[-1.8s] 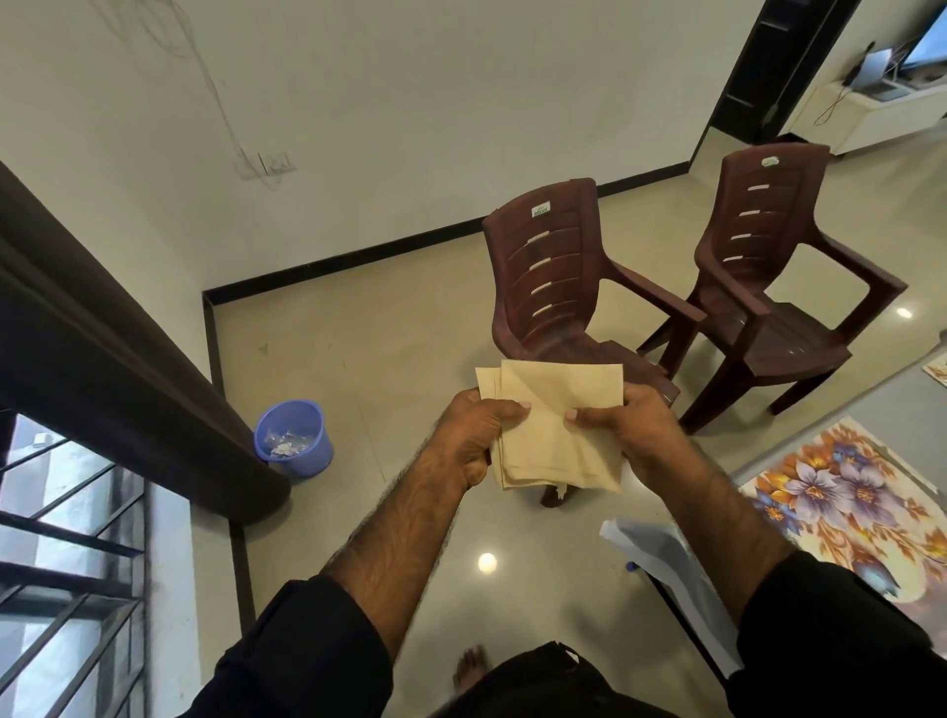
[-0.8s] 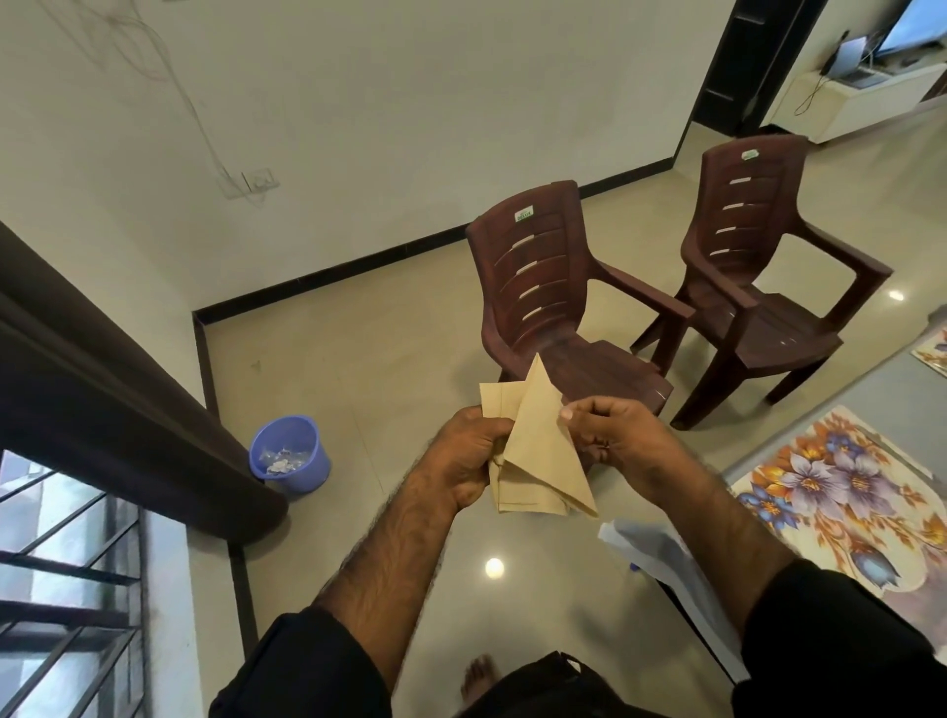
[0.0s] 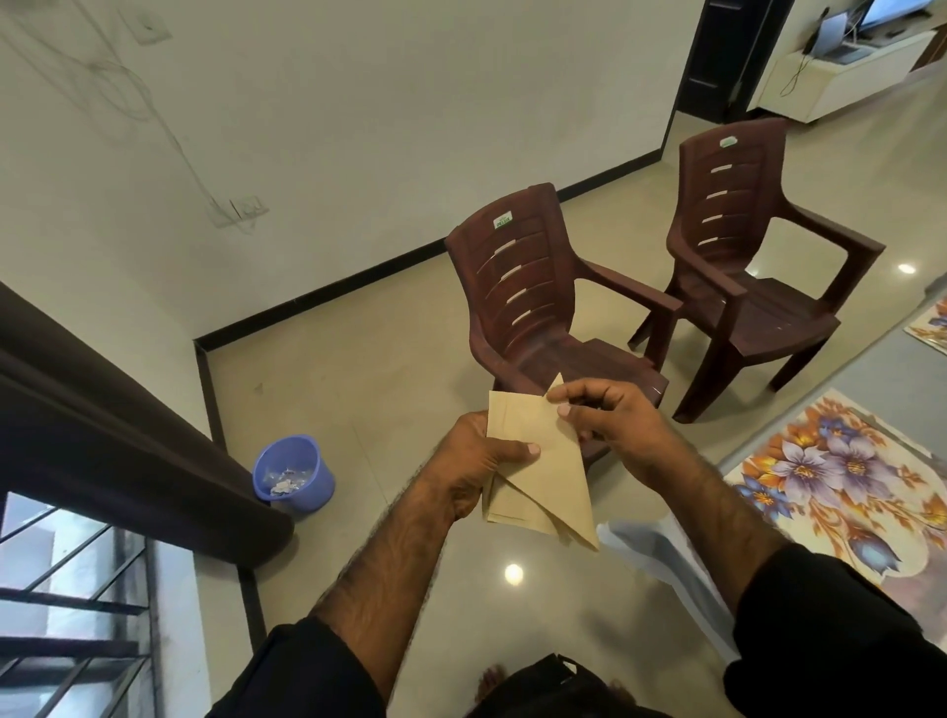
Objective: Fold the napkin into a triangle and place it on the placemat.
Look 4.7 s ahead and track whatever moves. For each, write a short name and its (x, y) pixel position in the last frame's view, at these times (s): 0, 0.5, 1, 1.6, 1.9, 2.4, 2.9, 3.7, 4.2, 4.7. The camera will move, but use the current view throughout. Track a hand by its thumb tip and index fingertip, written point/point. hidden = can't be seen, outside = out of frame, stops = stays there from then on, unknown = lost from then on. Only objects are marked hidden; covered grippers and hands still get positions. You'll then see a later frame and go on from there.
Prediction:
beige paper napkin: (553, 462) (625, 476) (696, 492) (693, 475) (694, 473) (674, 455) (670, 436) (730, 464) (772, 481) (756, 493)
stack of beige paper napkins: (512, 489) (577, 507) (651, 524) (641, 483) (644, 479) (624, 456) (610, 432) (671, 451) (720, 522) (704, 537)
left hand: (541, 449)/(529, 426) (603, 466)/(591, 445) (680, 481)/(657, 452) (676, 428)/(647, 415) (683, 426)/(652, 410) (682, 400)/(618, 389) (648, 386)/(613, 376) (717, 396)/(677, 388) (766, 478)/(729, 440) (742, 486)/(714, 451)
right hand: (564, 408)/(553, 400) (641, 446)/(632, 443) (712, 449)/(704, 443) (726, 478)/(720, 477) (769, 435)/(752, 440) (749, 455)/(742, 452) (756, 472)/(746, 463) (752, 443)/(742, 427) (767, 408)/(759, 399) (750, 447)/(736, 429)

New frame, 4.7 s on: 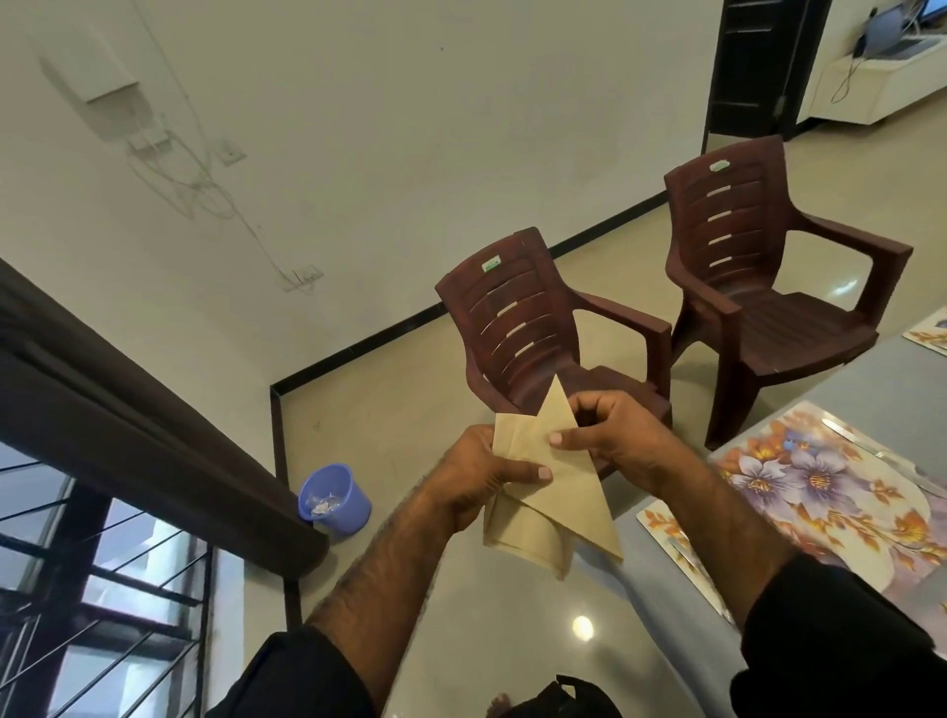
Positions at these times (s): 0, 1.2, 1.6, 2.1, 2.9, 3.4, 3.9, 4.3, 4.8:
beige paper napkin: (565, 477) (494, 416) (426, 406) (421, 399) (509, 408) (501, 373) (560, 423) (620, 560) (676, 629)
stack of beige paper napkins: (519, 514) (453, 465) (411, 447) (406, 428) (484, 412) (489, 360) (540, 419) (597, 471) (622, 499)
left hand: (551, 470)/(541, 443) (454, 435)/(451, 417) (410, 403)/(425, 402) (407, 388)/(411, 381) (489, 393)/(496, 385) (497, 348)/(510, 344) (541, 412)/(554, 416) (599, 462)/(610, 460) (627, 484)/(635, 475)
right hand: (553, 436)/(551, 422) (506, 398)/(508, 401) (423, 422)/(434, 412) (429, 442)/(436, 442) (497, 382)/(513, 353) (503, 346)/(507, 332) (550, 423)/(559, 414) (658, 547)/(675, 561) (726, 650)/(715, 664)

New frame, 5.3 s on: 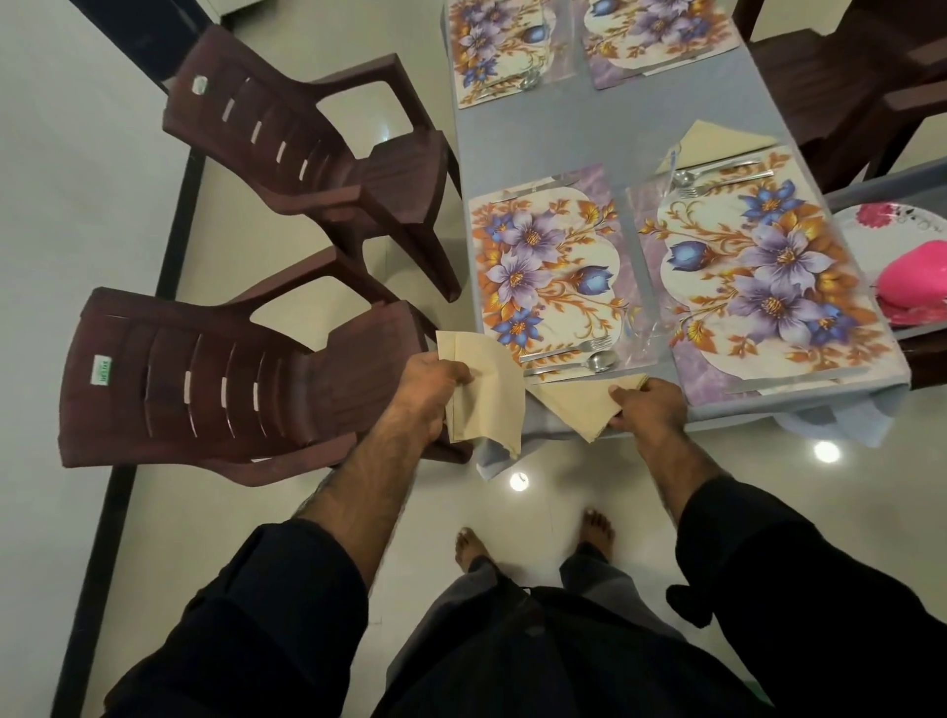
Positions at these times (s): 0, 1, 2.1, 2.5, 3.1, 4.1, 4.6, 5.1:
beige paper napkin: (586, 403) (582, 405) (578, 394) (577, 394) (577, 394) (574, 401) (563, 409) (480, 485)
stack of beige paper napkins: (484, 391) (460, 386) (454, 386) (450, 386) (441, 390) (444, 395) (419, 422) (254, 561)
left hand: (471, 377)/(467, 363) (446, 375)/(442, 360) (441, 373)/(434, 360) (436, 374)/(429, 361) (428, 380)/(426, 366) (428, 387)/(427, 372) (399, 417)/(402, 400) (244, 566)/(251, 535)
right hand: (609, 394)/(623, 393) (627, 377)/(654, 377) (547, 424)/(570, 395) (528, 448)/(566, 384) (540, 426)/(570, 380) (572, 437)/(589, 395) (574, 446)/(590, 395) (293, 499)/(302, 515)

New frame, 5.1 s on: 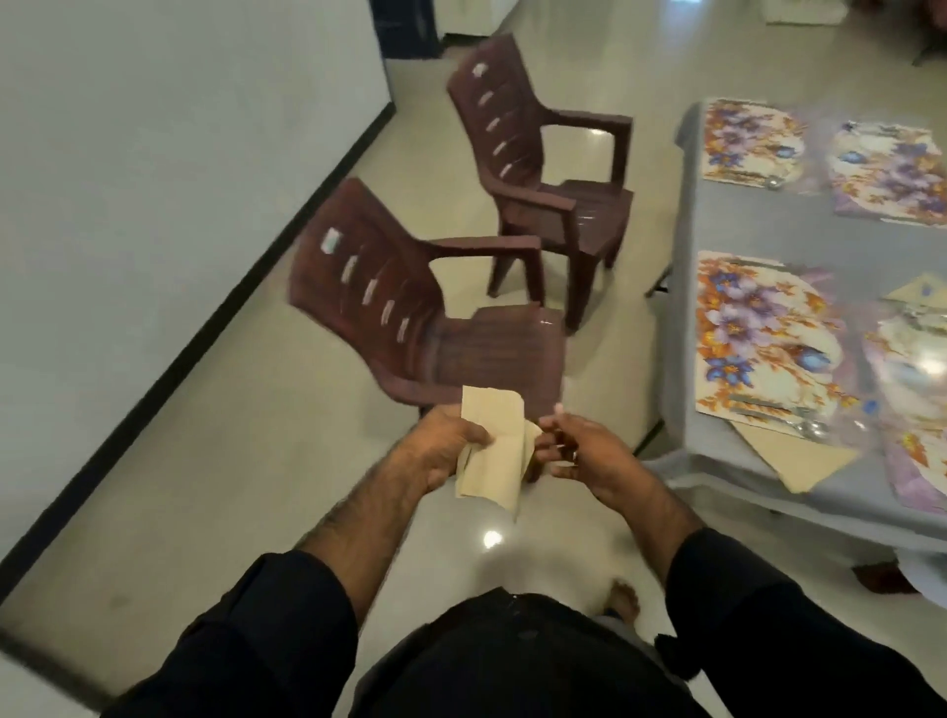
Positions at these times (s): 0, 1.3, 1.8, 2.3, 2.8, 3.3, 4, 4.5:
stack of beige paper napkins: (494, 446) (113, 320) (163, 207) (213, 112) (299, 60) (396, 25) outside outside
left hand: (488, 445)/(496, 423) (79, 322)/(79, 322) (142, 198)/(144, 198) (200, 103)/(206, 105) (293, 51)/(299, 52) (388, 21)/(393, 21) outside outside
right hand: (554, 407)/(540, 428) (134, 301)/(136, 302) (181, 198)/(186, 198) (218, 106)/(228, 113) (305, 61)/(314, 62) (399, 24)/(405, 25) outside/(517, 2) outside

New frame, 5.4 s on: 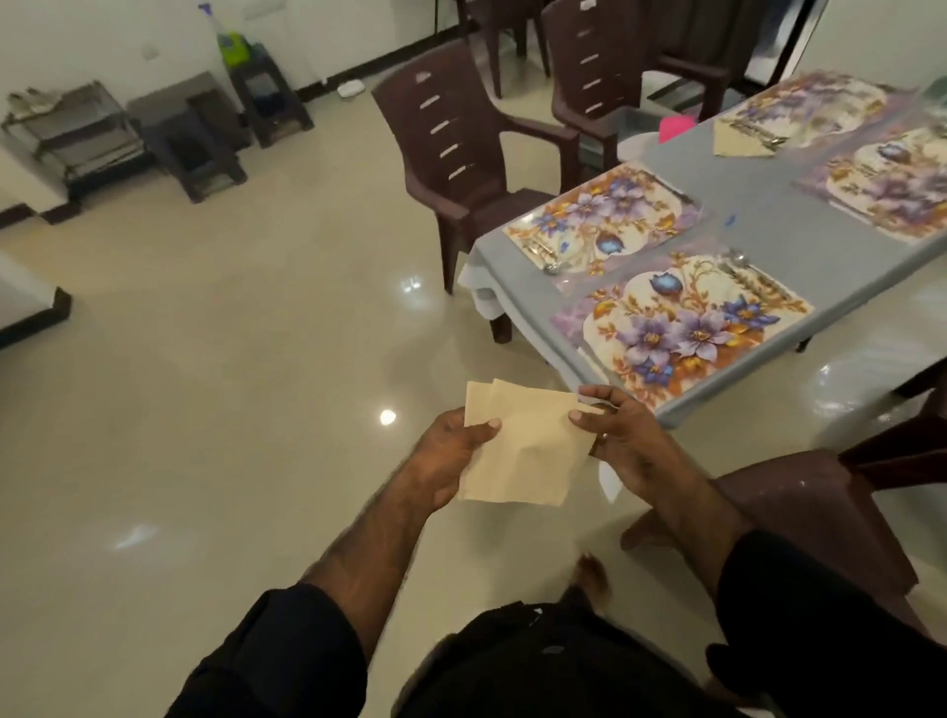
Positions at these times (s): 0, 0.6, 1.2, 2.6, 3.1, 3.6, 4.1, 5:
stack of beige paper napkins: (525, 443) (573, 266) (553, 233) (527, 242) (579, 279) (618, 270) (629, 254) (616, 257)
left hand: (498, 426)/(505, 416) (542, 240)/(555, 243) (541, 181)/(562, 204) (553, 216)/(539, 230) (598, 245)/(583, 247) (604, 231)/(594, 179) (603, 218)/(606, 220) (586, 234)/(581, 232)
right hand: (568, 419)/(576, 394) (611, 256)/(612, 254) (574, 184)/(575, 201) (555, 205)/(559, 230) (615, 246)/(615, 254) (655, 257)/(646, 256) (681, 229)/(677, 225) (667, 204)/(671, 206)

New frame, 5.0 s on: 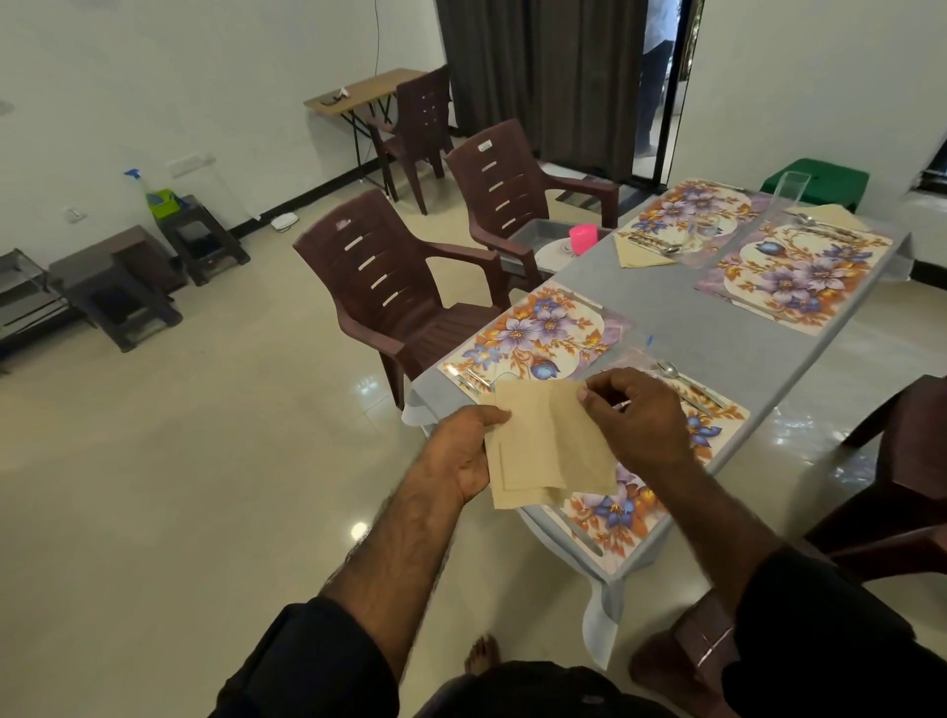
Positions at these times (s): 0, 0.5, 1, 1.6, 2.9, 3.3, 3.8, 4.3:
stack of beige paper napkins: (545, 441) (528, 453) (551, 436) (526, 432) (543, 436) (541, 460) (517, 453) (474, 411)
left hand: (510, 418)/(505, 410) (517, 422)/(514, 408) (519, 425)/(522, 408) (529, 416)/(521, 398) (529, 400)/(537, 389) (549, 439)/(536, 406) (523, 438)/(522, 406) (479, 398)/(481, 377)
right hand: (582, 388)/(586, 385) (542, 418)/(545, 413) (587, 371)/(587, 372) (548, 440)/(546, 431) (571, 418)/(574, 422) (569, 412)/(576, 390) (540, 386)/(550, 360) (498, 375)/(507, 369)

